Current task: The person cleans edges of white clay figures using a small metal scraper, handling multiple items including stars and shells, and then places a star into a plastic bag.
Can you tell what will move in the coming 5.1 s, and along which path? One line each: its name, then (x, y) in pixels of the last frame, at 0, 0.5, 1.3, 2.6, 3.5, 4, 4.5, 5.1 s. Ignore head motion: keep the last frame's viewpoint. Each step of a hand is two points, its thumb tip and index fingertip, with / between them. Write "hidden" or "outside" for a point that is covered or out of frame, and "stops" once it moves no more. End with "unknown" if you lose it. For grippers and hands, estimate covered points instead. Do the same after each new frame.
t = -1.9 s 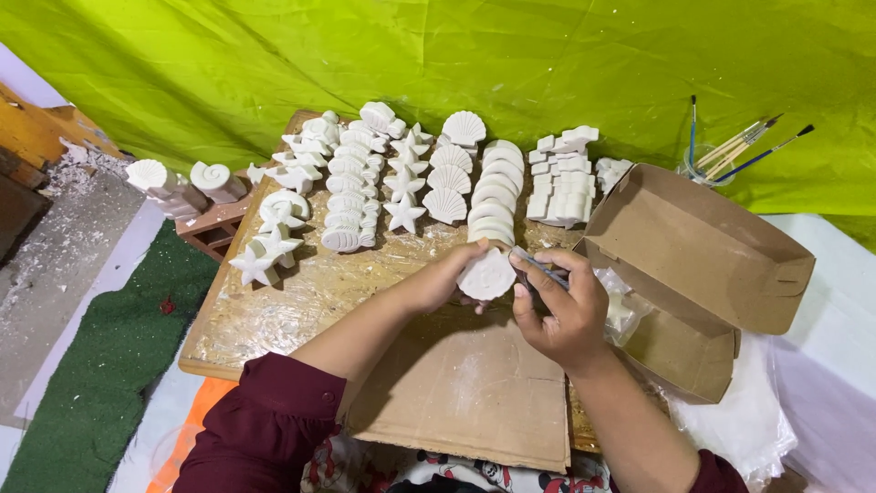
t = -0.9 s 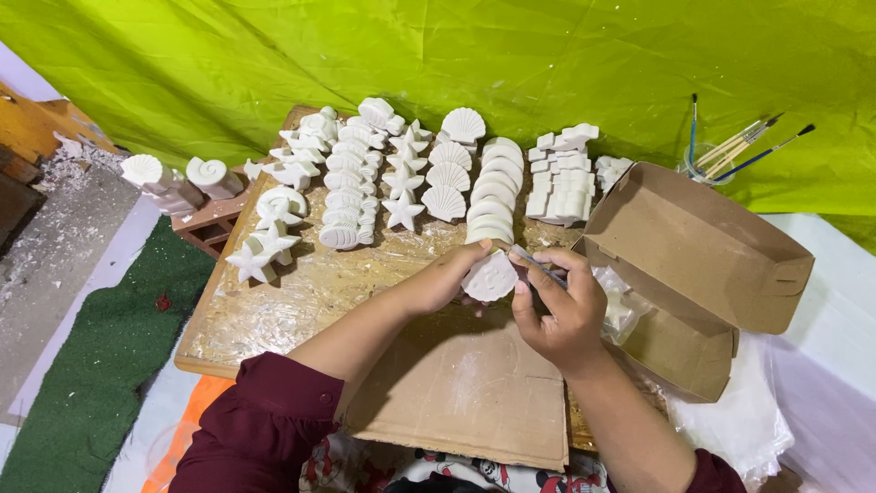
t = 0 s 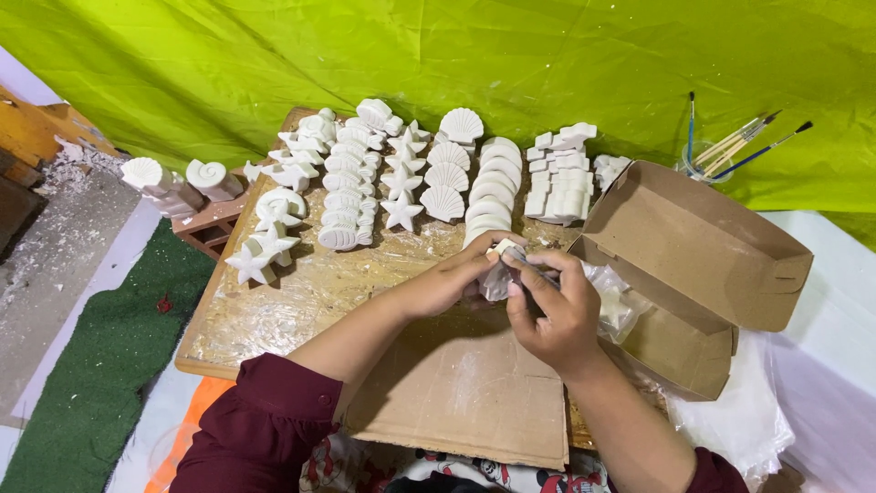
left hand: (489, 252)/(519, 240) (484, 256)/(514, 244) (486, 254)/(519, 242) (487, 258)/(522, 243) (485, 246)/(521, 242) (482, 248)/(521, 245) (480, 271)/(521, 247) (492, 259)/(529, 233)
right hand: (517, 283)/(510, 261) (516, 283)/(509, 263) (519, 282)/(510, 259) (512, 287)/(500, 263) (509, 289)/(499, 266) (500, 295)/(490, 272) (511, 288)/(500, 262) (507, 292)/(496, 263)

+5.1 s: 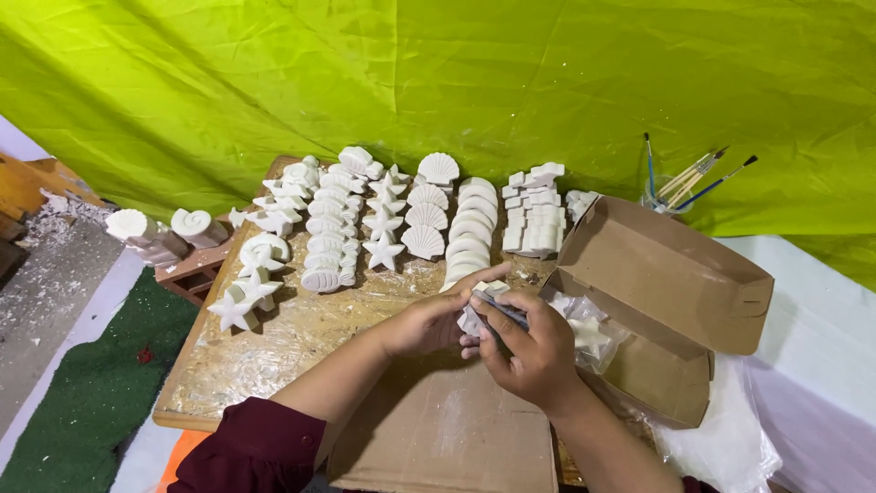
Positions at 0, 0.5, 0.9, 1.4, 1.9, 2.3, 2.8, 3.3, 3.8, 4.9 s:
white clay scallop shell: (474, 314) (470, 313) (472, 311) (471, 312) (472, 311) (468, 310) (470, 316) (473, 283) (467, 276) (461, 300)
small metal scraper: (502, 308) (503, 306) (510, 301) (510, 300) (515, 299) (504, 307) (508, 304) (525, 291) (525, 288) (511, 305)
left hand: (469, 296)/(505, 269) (464, 287)/(509, 276) (459, 279)/(504, 276) (459, 270)/(507, 273) (461, 272)/(504, 273) (464, 273)/(501, 266) (459, 275)/(504, 277) (456, 273)/(474, 254) (445, 259)/(466, 247) (447, 267)/(488, 270)
right hand: (486, 328)/(474, 300) (487, 324)/(483, 295) (495, 318)/(486, 292) (495, 318)/(486, 293) (500, 316)/(494, 289) (488, 326)/(479, 301) (496, 320)/(483, 296) (521, 305)/(518, 298) (518, 303)/(521, 303) (494, 321)/(486, 298)

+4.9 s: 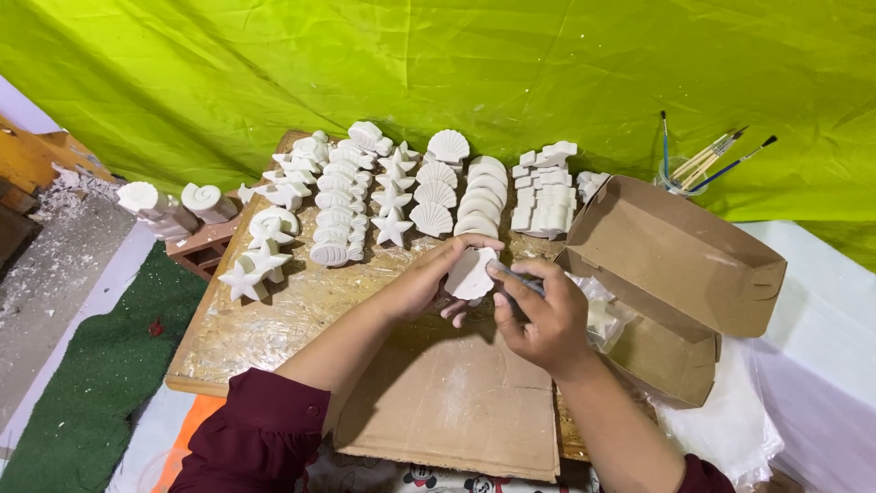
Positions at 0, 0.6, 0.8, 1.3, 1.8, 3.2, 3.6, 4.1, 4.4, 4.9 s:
white clay scallop shell: (469, 274) (466, 273) (466, 269) (466, 271) (465, 275) (460, 288) (460, 286) (460, 293) (463, 296) (477, 269)
small metal scraper: (519, 279) (512, 280) (498, 291) (495, 293) (502, 288) (502, 289) (497, 299) (504, 292) (509, 285) (530, 274)
left hand: (456, 240)/(496, 245) (453, 238)/(495, 250) (456, 231)/(496, 241) (456, 235)/(494, 248) (458, 239)/(493, 261) (448, 231)/(492, 268) (446, 228)/(494, 272) (450, 235)/(481, 264) (461, 235)/(481, 259) (474, 262)/(493, 241)
right hand: (502, 296)/(494, 272) (500, 297)/(490, 279) (489, 306)/(480, 291) (487, 310)/(473, 290) (492, 304)/(490, 293) (493, 306)/(486, 294) (487, 317)/(482, 305) (492, 309)/(485, 295) (501, 301)/(488, 285) (526, 280)/(526, 284)

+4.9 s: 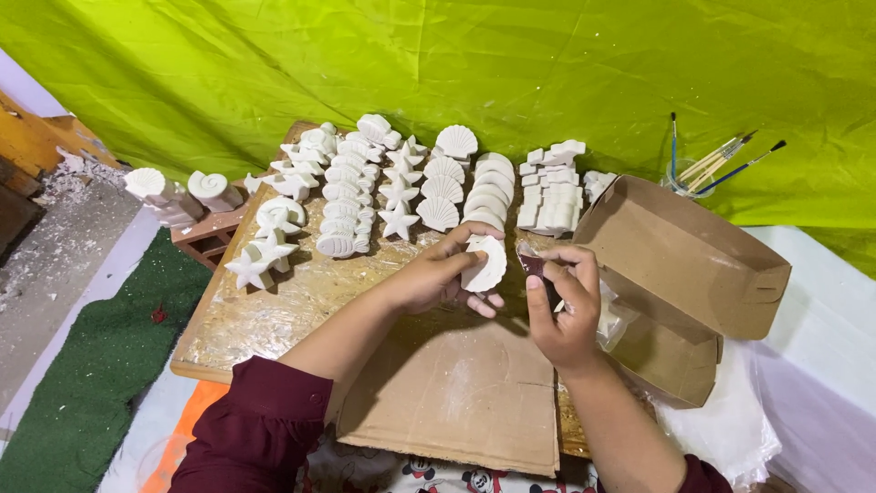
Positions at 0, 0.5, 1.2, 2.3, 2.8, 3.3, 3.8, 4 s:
small metal scraper: (538, 270) (539, 269) (536, 268) (533, 268) (527, 265) (514, 273) (514, 274) (502, 285)
left hand: (482, 256)/(501, 235) (479, 250)/(498, 232) (474, 243)/(493, 221) (481, 247)/(500, 240) (473, 239)/(505, 235) (464, 225)/(495, 224) stops
right hand: (534, 275)/(533, 279) (535, 274)/(536, 280) (534, 277)/(534, 283) (531, 277)/(529, 278) (520, 279)/(521, 274) (498, 291)/(493, 274) (499, 291)/(494, 272) (490, 302)/(484, 283)

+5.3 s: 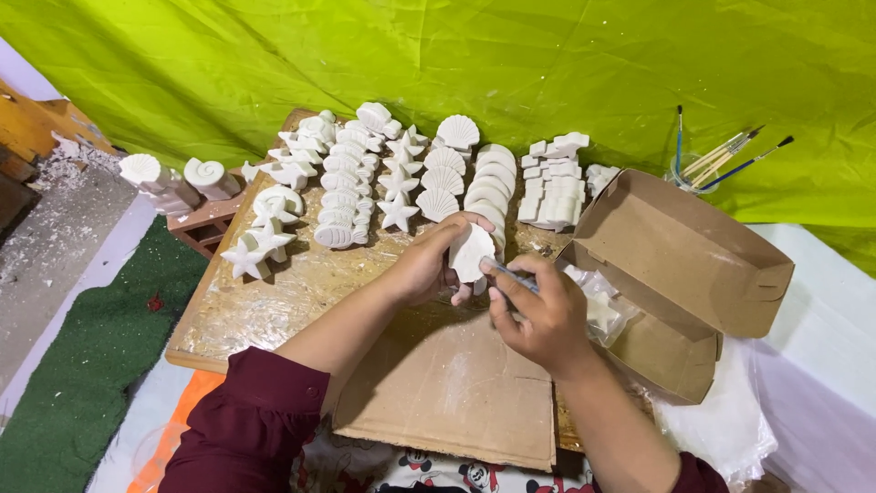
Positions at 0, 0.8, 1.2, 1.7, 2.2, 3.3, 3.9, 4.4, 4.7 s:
small metal scraper: (511, 274) (496, 287) (503, 281) (514, 275) (513, 276) (512, 278) (515, 271) (496, 288) (513, 272)
left hand: (469, 223)/(495, 222) (470, 228)/(497, 231) (472, 227)/(498, 231) (473, 235)/(498, 244) (473, 232)/(500, 238) (472, 239)/(495, 246) (476, 239)/(497, 246) (469, 226)/(496, 227) (466, 221)/(492, 219)
right hand: (494, 291)/(491, 274) (484, 303)/(480, 290) (490, 298)/(485, 287) (498, 291)/(495, 277) (501, 292)/(494, 276) (502, 293)/(493, 275) (503, 287)/(499, 270) (486, 302)/(480, 292) (499, 287)/(496, 274)

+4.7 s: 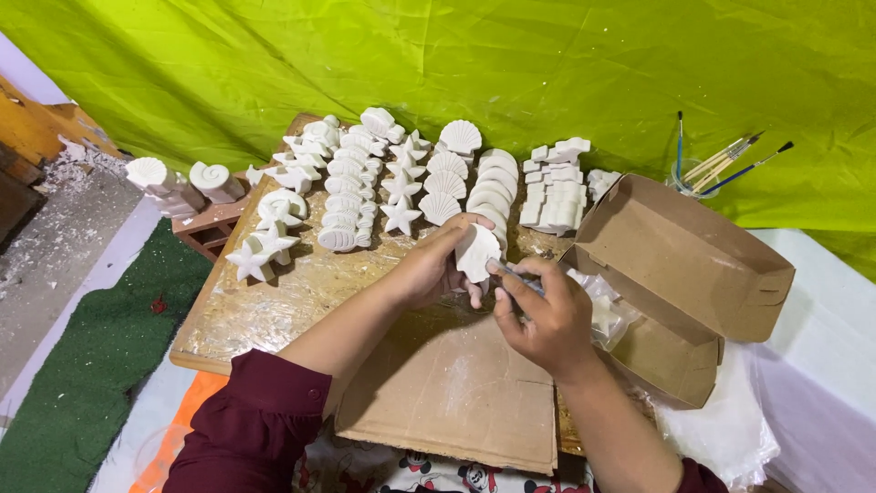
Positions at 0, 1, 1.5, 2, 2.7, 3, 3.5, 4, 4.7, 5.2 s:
white clay scallop shell: (476, 253) (476, 256) (478, 255) (478, 250) (481, 251) (482, 249) (484, 249) (481, 250) (479, 257) (477, 272)
small metal scraper: (516, 275) (515, 278) (519, 273) (516, 274) (516, 273) (502, 283) (499, 283) (496, 285) (502, 288) (528, 275)
left hand: (470, 224)/(495, 223) (468, 223)/(498, 227) (470, 223)/(498, 225) (465, 222)/(491, 221) (465, 221)/(492, 220) (464, 223)/(488, 218) (467, 223)/(490, 217) (468, 224)/(490, 218) (470, 225)/(495, 227) (477, 242)/(502, 251)
right hand: (502, 290)/(499, 277) (502, 290)/(495, 276) (506, 288)/(501, 271) (503, 286)/(500, 279) (502, 288)/(499, 272) (492, 297)/(485, 281) (488, 300)/(483, 283) (486, 301)/(478, 282) (490, 302)/(484, 287) (513, 288)/(505, 271)

